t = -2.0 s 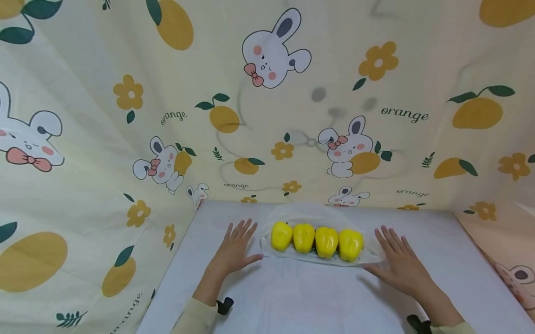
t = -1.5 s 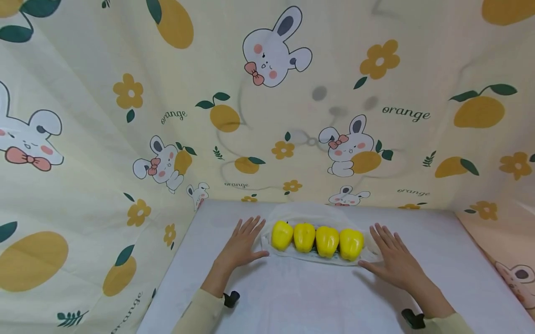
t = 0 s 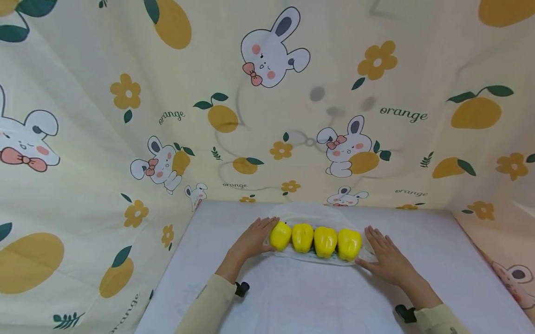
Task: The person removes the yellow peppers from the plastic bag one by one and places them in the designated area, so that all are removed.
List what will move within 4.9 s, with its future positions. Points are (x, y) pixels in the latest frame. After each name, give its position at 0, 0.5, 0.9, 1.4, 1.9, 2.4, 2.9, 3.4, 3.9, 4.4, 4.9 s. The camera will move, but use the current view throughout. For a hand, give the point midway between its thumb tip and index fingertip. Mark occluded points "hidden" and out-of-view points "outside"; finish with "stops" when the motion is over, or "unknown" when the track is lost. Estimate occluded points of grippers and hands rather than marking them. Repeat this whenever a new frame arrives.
yellow bell pepper: (280, 237) (280, 237) (280, 237) (279, 237) (276, 238) (267, 243) (266, 253) (273, 265) (278, 274) (280, 278) (280, 279)
left hand: (282, 234) (283, 235) (283, 236) (282, 236) (277, 238) (267, 243) (266, 252) (273, 265) (279, 271) (281, 277) (283, 278)

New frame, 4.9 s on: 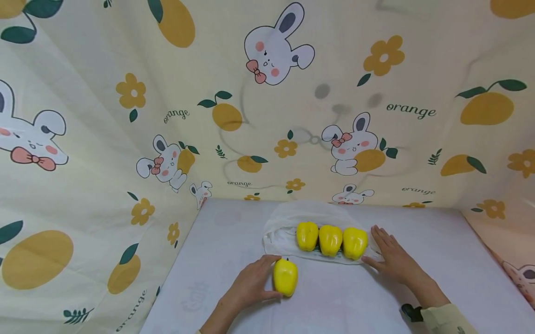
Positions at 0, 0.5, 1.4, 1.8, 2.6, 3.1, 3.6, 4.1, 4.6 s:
left hand: (287, 276) (291, 272) (294, 248) (296, 240) (304, 233) (307, 233) stops

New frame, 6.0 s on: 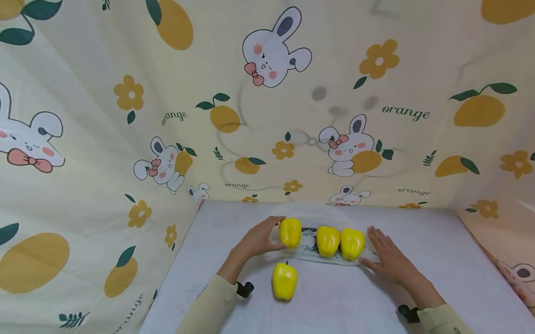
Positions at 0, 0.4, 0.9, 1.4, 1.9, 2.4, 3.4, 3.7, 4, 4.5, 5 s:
yellow bell pepper: (290, 233) (283, 233) (273, 236) (265, 243) (261, 254) (260, 264) (262, 274) stops
left hand: (292, 232) (284, 233) (274, 236) (266, 244) (261, 254) (261, 264) (262, 274) (262, 275) (262, 275) (262, 270) (269, 259)

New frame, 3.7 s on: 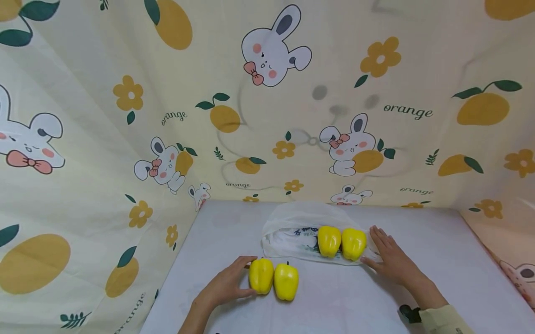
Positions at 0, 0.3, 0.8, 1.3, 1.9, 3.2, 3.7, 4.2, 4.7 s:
left hand: (263, 275) (263, 275) (263, 270) (270, 260) (284, 251) (316, 242) (323, 242) (328, 243) (335, 239)

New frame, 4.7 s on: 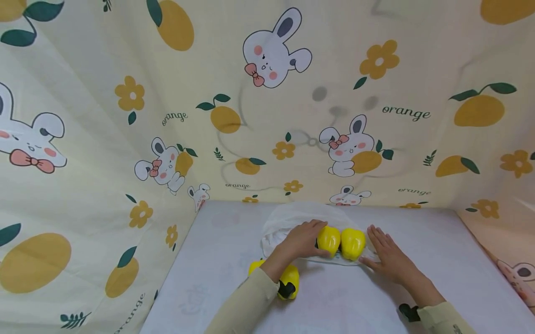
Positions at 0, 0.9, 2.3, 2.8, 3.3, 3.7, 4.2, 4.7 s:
yellow bell pepper: (329, 240) (329, 241) (325, 236) (317, 233) (299, 232) (283, 233) (264, 239) (246, 243)
left hand: (334, 239) (331, 240) (328, 235) (319, 233) (301, 233) (285, 234) (265, 239) (248, 244)

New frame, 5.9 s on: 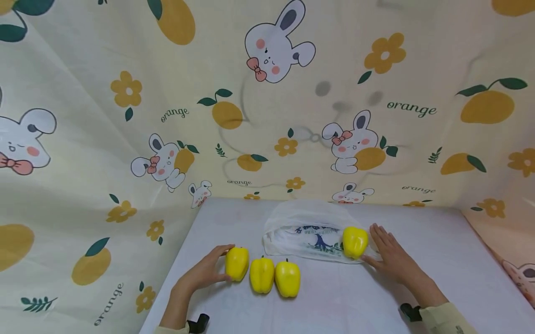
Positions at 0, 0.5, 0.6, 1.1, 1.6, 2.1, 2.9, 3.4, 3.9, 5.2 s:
left hand: (240, 262) (241, 264) (241, 264) (241, 263) (245, 254) (260, 242) (286, 235) (303, 234) (322, 236) (350, 238)

